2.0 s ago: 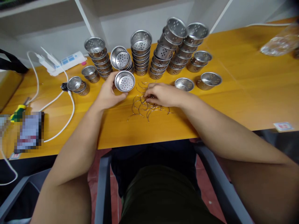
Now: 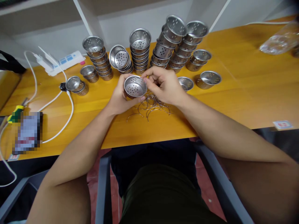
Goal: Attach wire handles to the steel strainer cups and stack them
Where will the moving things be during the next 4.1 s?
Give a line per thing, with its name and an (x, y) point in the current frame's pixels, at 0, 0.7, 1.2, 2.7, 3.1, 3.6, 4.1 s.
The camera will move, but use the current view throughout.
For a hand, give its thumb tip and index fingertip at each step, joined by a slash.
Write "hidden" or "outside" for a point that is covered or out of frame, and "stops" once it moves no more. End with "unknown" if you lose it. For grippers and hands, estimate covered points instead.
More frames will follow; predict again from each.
perforated steel strainer cup: (135, 87) (137, 87) (138, 89) (133, 84) (134, 85) (134, 85) (132, 82)
curved wire handle: (140, 78) (142, 78) (141, 81) (137, 86) (138, 87) (139, 87) (137, 78)
left hand: (143, 104)/(134, 77) (143, 103)/(138, 77) (146, 106)/(138, 78) (143, 99)/(134, 75) (142, 101)/(134, 76) (142, 101)/(134, 74) (139, 96)/(130, 71)
right hand: (138, 81)/(141, 81) (140, 80)/(141, 82) (138, 80)/(140, 80) (138, 95)/(139, 90) (137, 97)/(141, 92) (138, 96)/(138, 90) (139, 87)/(134, 79)

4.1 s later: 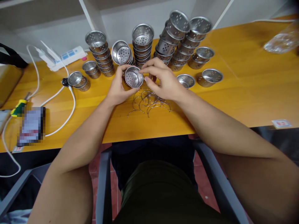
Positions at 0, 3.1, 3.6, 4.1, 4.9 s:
perforated steel strainer cup: (134, 78) (73, 77) hidden hidden (72, 74)
perforated steel strainer cup: (90, 67) (90, 67) (91, 67) (106, 72) (136, 81)
perforated steel strainer cup: (94, 73) (94, 73) (95, 73) (109, 76) (143, 84)
left hand: (140, 92)/(131, 67) (79, 79)/(74, 70) (100, 73)/(97, 73) unknown
right hand: (140, 83)/(135, 75) (144, 82)/(140, 79) (142, 83)/(140, 81) (143, 82)/(139, 81) (134, 97)/(135, 80)

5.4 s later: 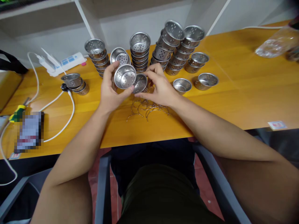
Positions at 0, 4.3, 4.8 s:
perforated steel strainer cup: (125, 77) (123, 114) (123, 114)
perforated steel strainer cup: (141, 83) (117, 90) (115, 89)
left hand: (137, 89)/(124, 59) (114, 83)/(108, 76) (123, 97)/(115, 84)
right hand: (133, 97)/(136, 79) (174, 67)/(166, 68) (203, 69)/(203, 69)

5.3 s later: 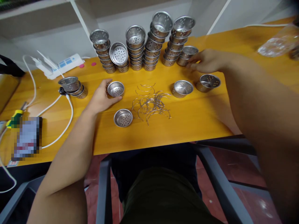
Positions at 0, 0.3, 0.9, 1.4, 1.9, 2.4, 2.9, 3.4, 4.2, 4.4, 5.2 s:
perforated steel strainer cup: (115, 90) (116, 85) (115, 86) (116, 86) (125, 88) (129, 89) (130, 91) (130, 93) (127, 93) (128, 93) (123, 89)
curved wire handle: hidden hidden hidden (148, 86) (134, 77) (135, 81) (136, 85) (135, 90) (133, 95) (133, 95) (129, 86)
left hand: (120, 100)/(112, 81) (123, 96)/(113, 77) (126, 94)/(112, 74) (131, 94)/(117, 78) (137, 96)/(125, 76) (140, 100)/(130, 78) (145, 105)/(131, 80) (143, 104)/(133, 84) (139, 107)/(133, 84) (139, 107)/(132, 85) (133, 103)/(125, 79)
right hand: (187, 67)/(186, 65) (190, 64)/(182, 63) (150, 98)/(149, 102) (148, 94)/(152, 87) (127, 79)/(136, 79) (129, 83)/(132, 83) (133, 84)/(132, 82) (134, 88)/(132, 90) (131, 106)/(136, 98) (132, 105)/(137, 97) (134, 96)/(131, 90)

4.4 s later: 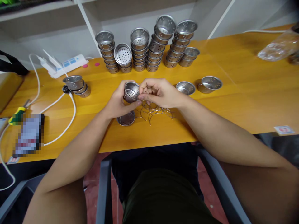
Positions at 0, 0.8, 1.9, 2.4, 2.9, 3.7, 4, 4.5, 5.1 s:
perforated steel strainer cup: (126, 119) (126, 119) (126, 119) (126, 119) (126, 119) (122, 82) (126, 81) (131, 81) (137, 82)
perforated steel strainer cup: (132, 91) (128, 87) (62, 70) (70, 74) (74, 74) stops
curved wire handle: (137, 94) (133, 85) hidden hidden hidden hidden hidden hidden hidden
curved wire handle: hidden hidden hidden hidden hidden hidden (144, 90) (142, 92) (145, 76)
left hand: (142, 106)/(136, 84) (136, 101)/(129, 78) (74, 78)/(50, 67) (81, 84)/(65, 68) unknown
right hand: (136, 103)/(140, 96) (138, 94)/(134, 89) (139, 94)/(133, 82) (138, 95)/(134, 84) (142, 90)/(135, 85) (150, 102)/(149, 104) (148, 93)/(146, 94) (142, 93)/(144, 93) (141, 75)/(144, 77)

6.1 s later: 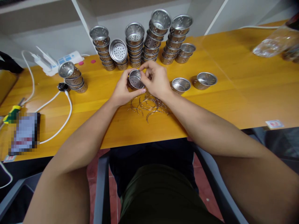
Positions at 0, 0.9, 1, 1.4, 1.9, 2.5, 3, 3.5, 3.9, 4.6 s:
perforated steel strainer cup: (136, 80) (133, 80) (133, 80) (133, 81) (130, 80) (49, 53) (54, 58) (61, 65) stops
perforated steel strainer cup: (181, 85) (181, 85) (181, 85) (181, 85) (181, 85) (181, 85) (181, 85) (181, 85) (168, 85) (139, 86)
curved wire handle: (139, 75) (137, 82) (137, 82) (137, 83) (135, 78) hidden hidden hidden hidden hidden
left hand: (147, 93)/(139, 70) (138, 96)/(135, 73) (139, 95)/(136, 73) (138, 96)/(135, 74) (136, 94)/(132, 72) (71, 64)/(35, 50) unknown
right hand: (135, 72)/(135, 73) (134, 90)/(140, 86) (134, 90)/(139, 86) (135, 90)/(137, 85) (137, 88)/(132, 83) (137, 87)/(132, 74) (136, 87)/(133, 77) (141, 82)/(138, 76) (160, 84)/(163, 64) (131, 81)/(134, 71)

